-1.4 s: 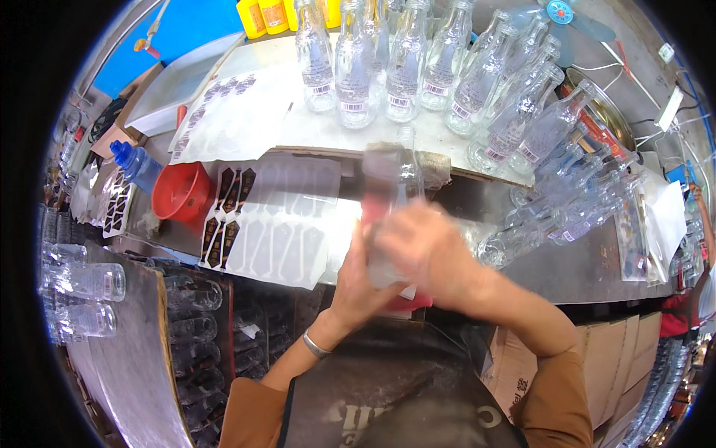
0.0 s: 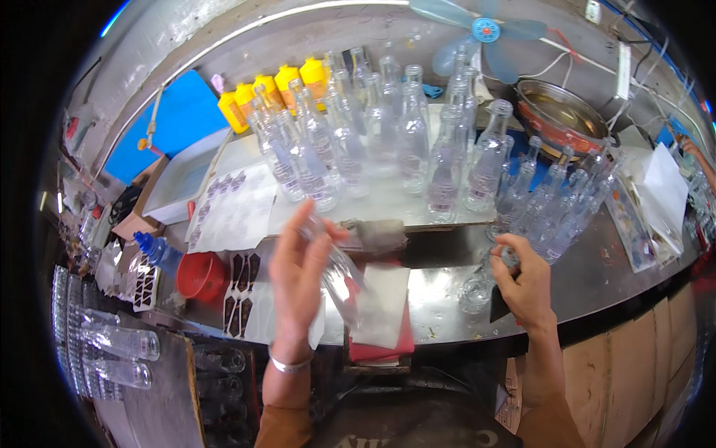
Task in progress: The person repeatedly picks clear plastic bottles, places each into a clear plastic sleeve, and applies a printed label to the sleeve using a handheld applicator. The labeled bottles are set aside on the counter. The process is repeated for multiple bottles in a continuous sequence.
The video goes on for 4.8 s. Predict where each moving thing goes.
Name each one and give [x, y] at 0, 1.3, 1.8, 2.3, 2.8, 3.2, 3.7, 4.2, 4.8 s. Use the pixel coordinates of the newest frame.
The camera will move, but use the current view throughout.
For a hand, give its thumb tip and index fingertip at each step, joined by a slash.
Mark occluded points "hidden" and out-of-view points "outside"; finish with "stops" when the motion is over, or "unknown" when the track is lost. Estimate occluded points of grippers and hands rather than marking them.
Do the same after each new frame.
clear labeled bottle: [336, 272] [266, 190] stops
clear bottle: [483, 282] [375, 285] [378, 280] [378, 280] [377, 277] [378, 278] [373, 280] stops
black squeegee applicator: hidden [408, 353] [436, 334] [446, 346] hidden hidden hidden hidden [411, 335]
black tie-shaped label: [253, 270] [253, 270] [250, 266] [286, 304] [296, 312] [304, 321] [315, 278] [367, 293] [368, 288]
left hand: [322, 234]/[309, 199] [380, 335]/[359, 288] [275, 274]/[250, 264] [321, 342]/[310, 315] [328, 353]/[311, 323] [320, 348]/[317, 336] [304, 291]/[313, 287] [378, 324]/[381, 313] [375, 294]/[373, 261]
right hand: [495, 260]/[501, 238] [395, 315]/[398, 282] [424, 308]/[424, 285] [439, 303]/[437, 287] [404, 335]/[408, 300] [401, 337]/[407, 300] [394, 337]/[400, 303] [396, 336]/[398, 302] [380, 303]/[388, 270]

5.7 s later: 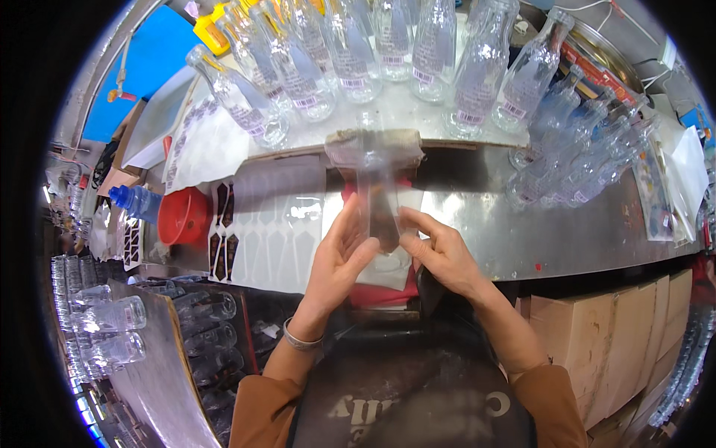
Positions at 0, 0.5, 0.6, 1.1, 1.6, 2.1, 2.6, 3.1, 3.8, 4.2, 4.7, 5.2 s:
black squeegee applicator: [431, 286] [425, 289] [425, 288] [423, 286] [447, 250] [389, 156] [388, 173] [424, 222] [445, 199] [403, 139] [388, 137] [407, 158]
right hand: [399, 240]/[402, 210] [400, 242]/[405, 216] [398, 240]/[403, 219] [396, 239]/[403, 212] [447, 198]/[434, 203] [396, 164]/[383, 140] [406, 179]/[393, 155] [384, 168]/[395, 183] [448, 170]/[433, 168] [398, 141]/[389, 123] [387, 137]/[380, 115] [403, 157]/[408, 135]

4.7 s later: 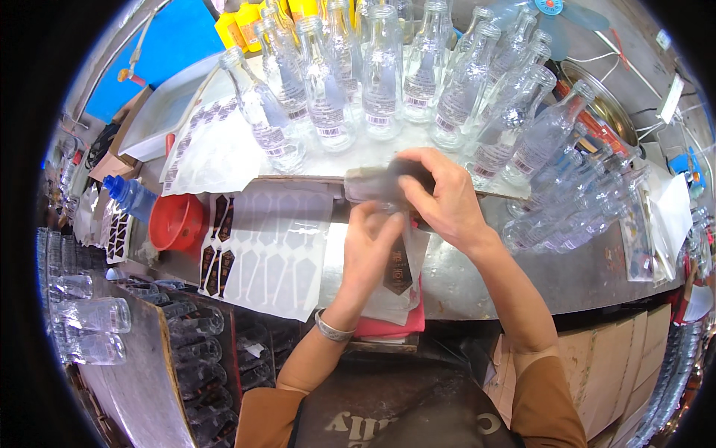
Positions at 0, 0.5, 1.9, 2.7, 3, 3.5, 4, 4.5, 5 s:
black squeegee applicator: [407, 179] [423, 202] [396, 282] [427, 302] [418, 229] [437, 298] hidden hidden hidden
black tie-shaped label: [397, 265] [396, 263] [389, 262] [391, 258] [392, 257] [418, 277] [395, 248] stops
clear barcode label: hidden hidden hidden hidden hidden hidden [162, 183] [185, 172] [189, 184]
left hand: [395, 215]/[380, 205] [375, 208]/[386, 206] [336, 242]/[343, 226] [393, 305]/[352, 245] [395, 301]/[352, 240] [408, 303]/[360, 230] [259, 187]/[218, 167] [220, 185]/[195, 169] [196, 198]/[188, 185]
right hand: [407, 179]/[402, 157] [420, 201]/[425, 179] [395, 299]/[390, 285] [436, 306]/[430, 286] [418, 252]/[413, 236] [441, 256]/[413, 267] [448, 281]/[451, 266] [450, 277]/[451, 262] [408, 307]/[422, 257]

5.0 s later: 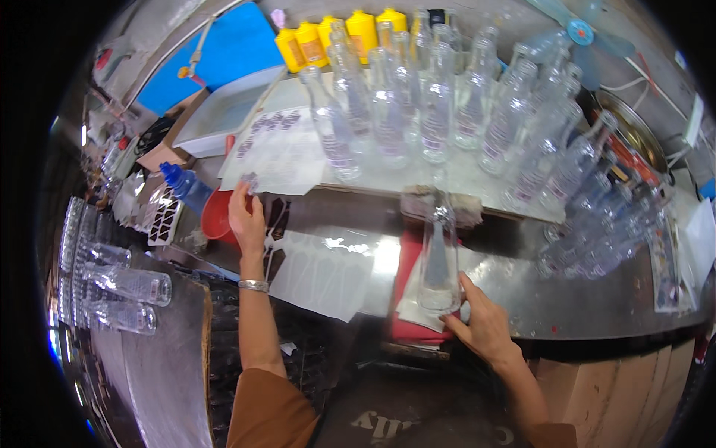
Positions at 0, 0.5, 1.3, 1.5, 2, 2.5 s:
clear barcode label: [249, 183] [265, 185] [445, 268] stops
left hand: [253, 197]/[246, 184] [260, 197]/[260, 188] [427, 282]/[435, 248] stops
right hand: [446, 319]/[464, 273] [443, 316]/[459, 273] [444, 278]/[453, 251] [447, 275]/[451, 251] [446, 278]/[450, 255] [446, 275]/[449, 258]

